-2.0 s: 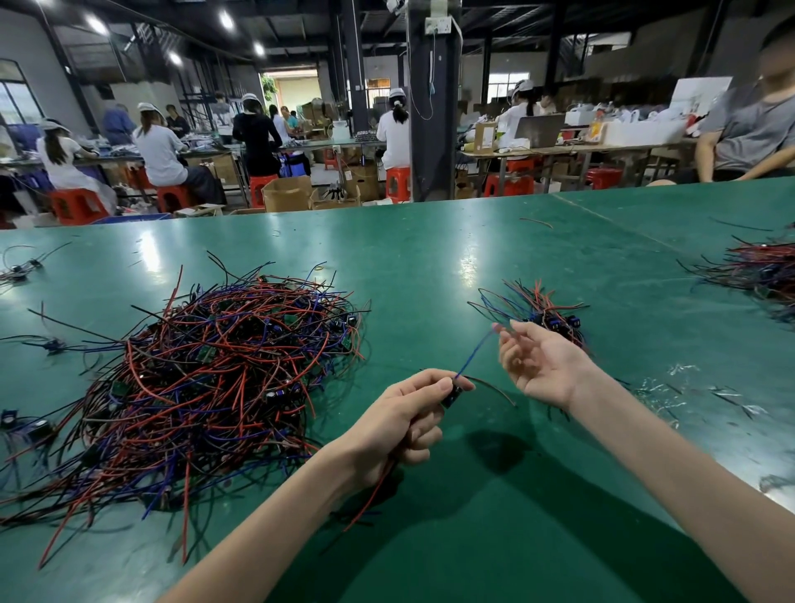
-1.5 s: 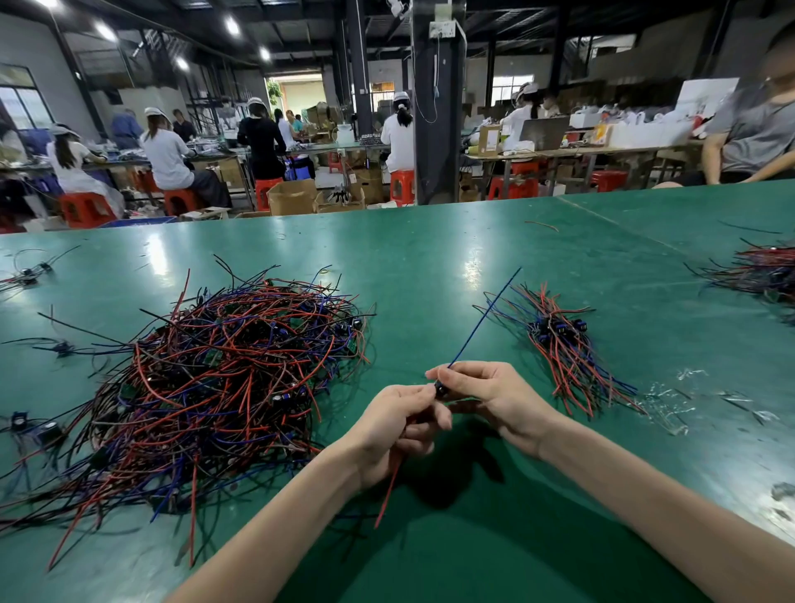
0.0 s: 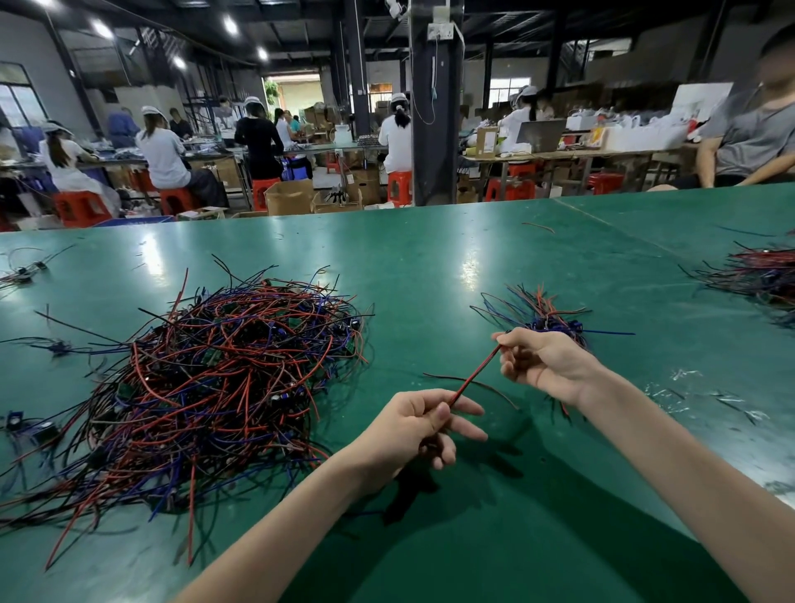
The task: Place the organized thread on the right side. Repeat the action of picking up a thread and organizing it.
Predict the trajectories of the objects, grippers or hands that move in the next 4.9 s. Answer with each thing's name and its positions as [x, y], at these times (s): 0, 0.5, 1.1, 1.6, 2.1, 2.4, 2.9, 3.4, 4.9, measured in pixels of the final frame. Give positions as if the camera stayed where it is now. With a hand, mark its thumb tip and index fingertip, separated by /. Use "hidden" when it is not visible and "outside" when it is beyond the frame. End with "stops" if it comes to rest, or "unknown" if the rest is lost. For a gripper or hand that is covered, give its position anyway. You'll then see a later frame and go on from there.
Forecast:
small circuit board with red, black and blue wires: [507, 341] [507, 314] [510, 323] [557, 287] [552, 311] [546, 317] hidden hidden hidden
left hand: [452, 403]/[477, 414] [452, 410]/[476, 423] [463, 410]/[489, 420] [461, 407]/[481, 410] [458, 405]/[482, 409] [459, 405]/[483, 412] [394, 336]/[414, 338] [252, 285]/[279, 280] [330, 267]/[329, 264]
right hand: [495, 341]/[492, 340] [498, 323]/[487, 316] [512, 316]/[491, 318] [545, 269]/[519, 285] [554, 300]/[549, 312] [536, 299]/[554, 314] [481, 377]/[472, 370] [473, 360]/[452, 354] [461, 360]/[450, 360]

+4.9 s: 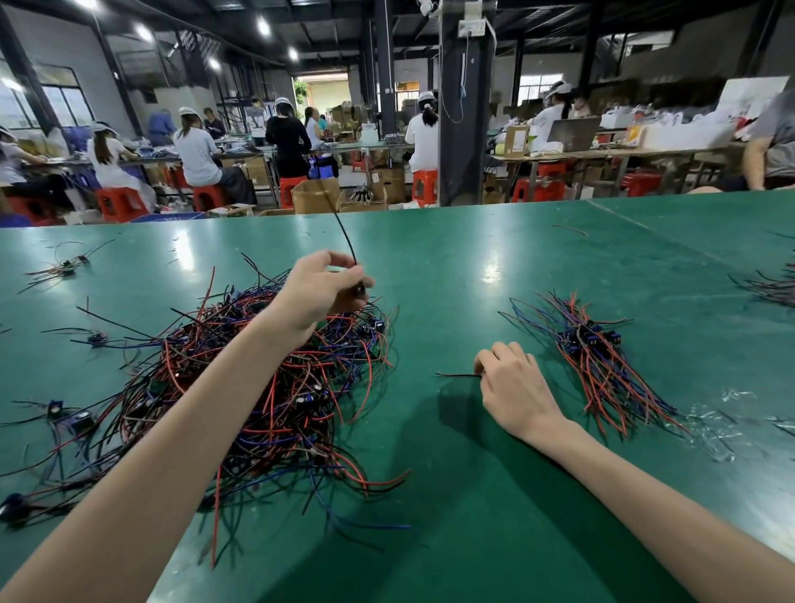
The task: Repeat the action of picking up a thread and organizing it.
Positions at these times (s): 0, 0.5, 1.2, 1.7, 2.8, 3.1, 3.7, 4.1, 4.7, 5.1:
small black component with a black wire: [356, 286] [413, 334] [451, 355] [440, 333] [434, 318] stops
short loose red and black wire: [466, 375] [466, 375] [446, 375] hidden hidden hidden hidden hidden hidden hidden
small circuit board with red, black and blue wires: hidden hidden hidden hidden hidden hidden hidden hidden [208, 250] [229, 236]
left hand: [359, 270]/[358, 268] [429, 347]/[427, 354] [246, 317]/[245, 319] [236, 302]/[248, 297] [307, 273]/[306, 282] [197, 192]/[205, 165] [247, 304]/[239, 298] [239, 319]/[233, 309] [235, 240]/[197, 178] [250, 233]/[217, 151]
right hand: [489, 369]/[477, 368] [484, 369]/[472, 361] [472, 376]/[454, 372] [452, 352]/[445, 338] [452, 348]/[446, 341] stops

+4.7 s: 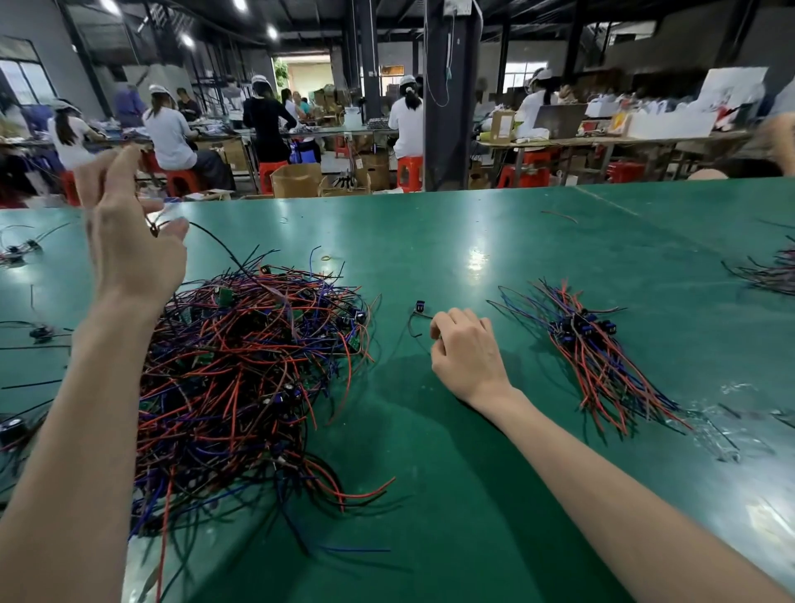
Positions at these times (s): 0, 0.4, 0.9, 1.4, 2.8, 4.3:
small circuit board with red, black and blue wires: [154, 229] [177, 212] [269, 191] [402, 289] [432, 323] [430, 349]
left hand: [188, 217]/[136, 142] [203, 208]/[157, 106] [271, 199]/[238, 65] [406, 301]/[366, 246] [412, 338]/[430, 246] [438, 339]/[441, 342]
right hand: [443, 337]/[435, 335] [442, 337]/[435, 334] [438, 326]/[430, 324] [406, 292]/[410, 286] [420, 313]/[425, 316] [425, 325]/[432, 326]

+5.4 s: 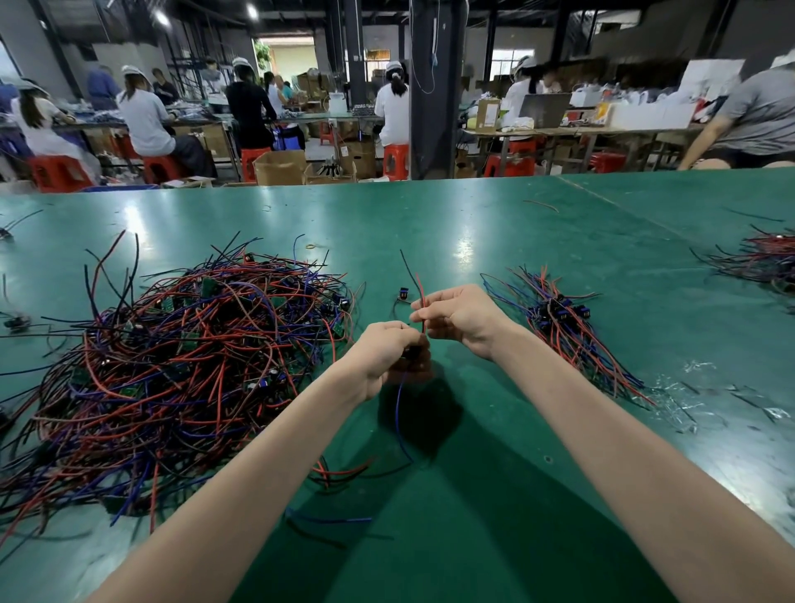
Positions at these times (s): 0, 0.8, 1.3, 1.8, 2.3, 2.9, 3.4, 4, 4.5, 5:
small circuit board with red, black and blue wires: [416, 352] [433, 356] [441, 368] [436, 375] [437, 378] [439, 360] [443, 367] [440, 350] [417, 343] [422, 332]
left hand: [423, 345]/[423, 344] [447, 348]/[445, 349] [457, 360]/[457, 364] [451, 368]/[447, 368] [456, 371]/[456, 377] [456, 352]/[459, 356] [464, 363]/[462, 366] [454, 341]/[456, 342] [428, 325]/[431, 327] [438, 338]/[436, 326]
right hand: [417, 318]/[415, 311] [453, 285]/[454, 278] [468, 276]/[468, 279] [455, 276]/[456, 284] [460, 281]/[466, 285] [465, 269]/[466, 277] [471, 283]/[476, 286] [464, 262]/[463, 281] [414, 352]/[418, 369] [423, 354]/[425, 368]

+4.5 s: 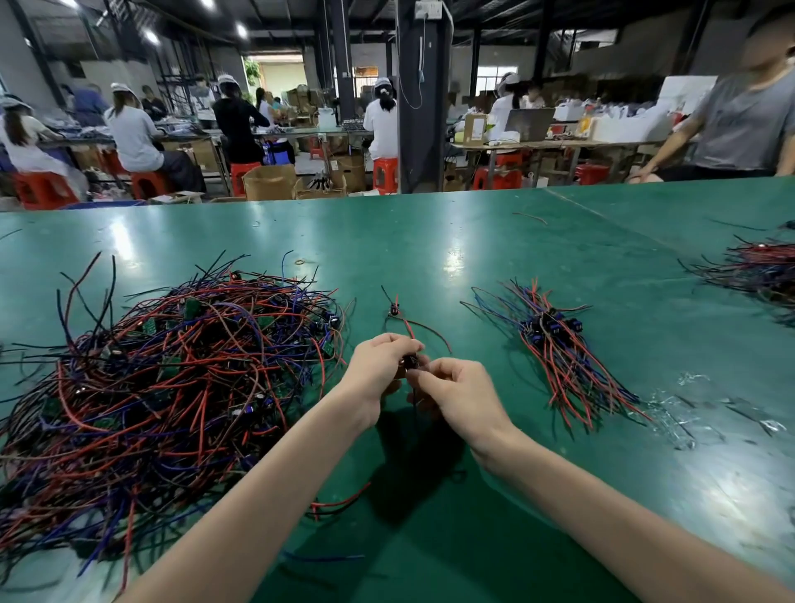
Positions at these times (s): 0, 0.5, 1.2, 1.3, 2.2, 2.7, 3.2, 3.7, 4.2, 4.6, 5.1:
small circuit board with red, black and blue wires: [409, 362] [413, 351] [400, 315] [392, 312] [353, 283] [355, 293] [350, 288] [346, 285] [339, 285] [340, 289] [412, 321]
left hand: [419, 343]/[423, 345] [430, 357]/[428, 344] [415, 320]/[414, 311] [406, 316]/[405, 308] [368, 284]/[369, 275] [371, 299]/[371, 289] [365, 293]/[365, 282] [361, 288]/[362, 276] [354, 289]/[354, 276] [353, 292]/[354, 280] [427, 329]/[428, 317]
right hand: [406, 372]/[410, 390] [415, 374]/[417, 389] [421, 364]/[411, 378] [415, 368]/[403, 380] [402, 387]/[382, 394] [397, 407]/[371, 402] [393, 416]/[365, 410] [385, 414]/[364, 407] [394, 413]/[372, 404] [386, 411]/[365, 401] [423, 335]/[422, 355]

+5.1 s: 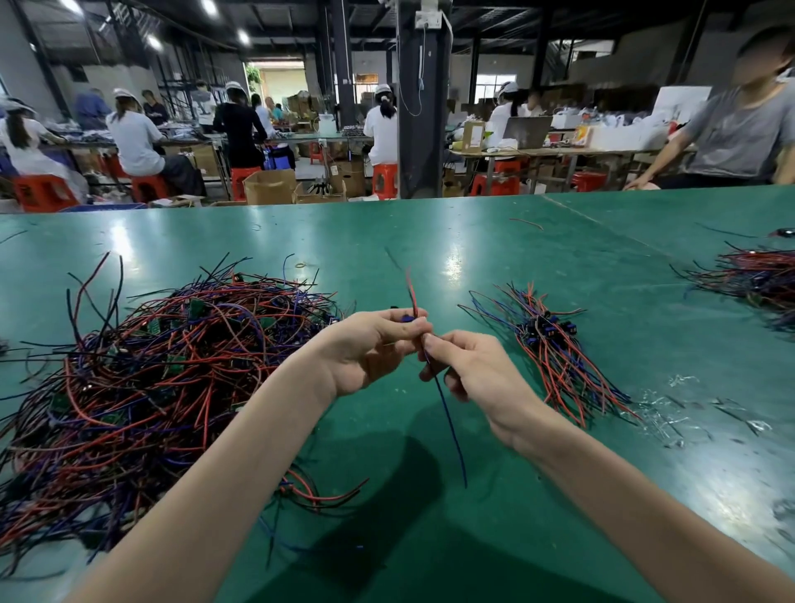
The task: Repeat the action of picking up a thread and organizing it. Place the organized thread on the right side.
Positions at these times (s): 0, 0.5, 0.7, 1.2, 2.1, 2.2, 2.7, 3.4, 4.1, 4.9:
small circuit board with red, black and blue wires: [411, 322] [422, 332] [427, 335] [553, 327] hidden hidden hidden hidden hidden hidden
small circuit board with red, black and blue wires: hidden hidden hidden hidden hidden hidden [189, 289] [201, 272] [294, 267] [425, 336]
left hand: [425, 329]/[426, 317] [436, 334]/[428, 329] [440, 336]/[432, 334] [336, 248]/[353, 254] [198, 313]/[221, 301] [193, 314]/[223, 303] [192, 264]/[178, 262] [204, 225]/[204, 206] [309, 222]/[302, 220] [420, 308]/[427, 306]
right hand: [421, 335]/[421, 355] [431, 344]/[429, 355] [434, 347]/[433, 357] [553, 321]/[555, 327] [475, 324]/[490, 351] [455, 343]/[475, 369] [457, 347]/[480, 378] [455, 348]/[481, 379] [458, 344]/[481, 377] [419, 345]/[413, 346]

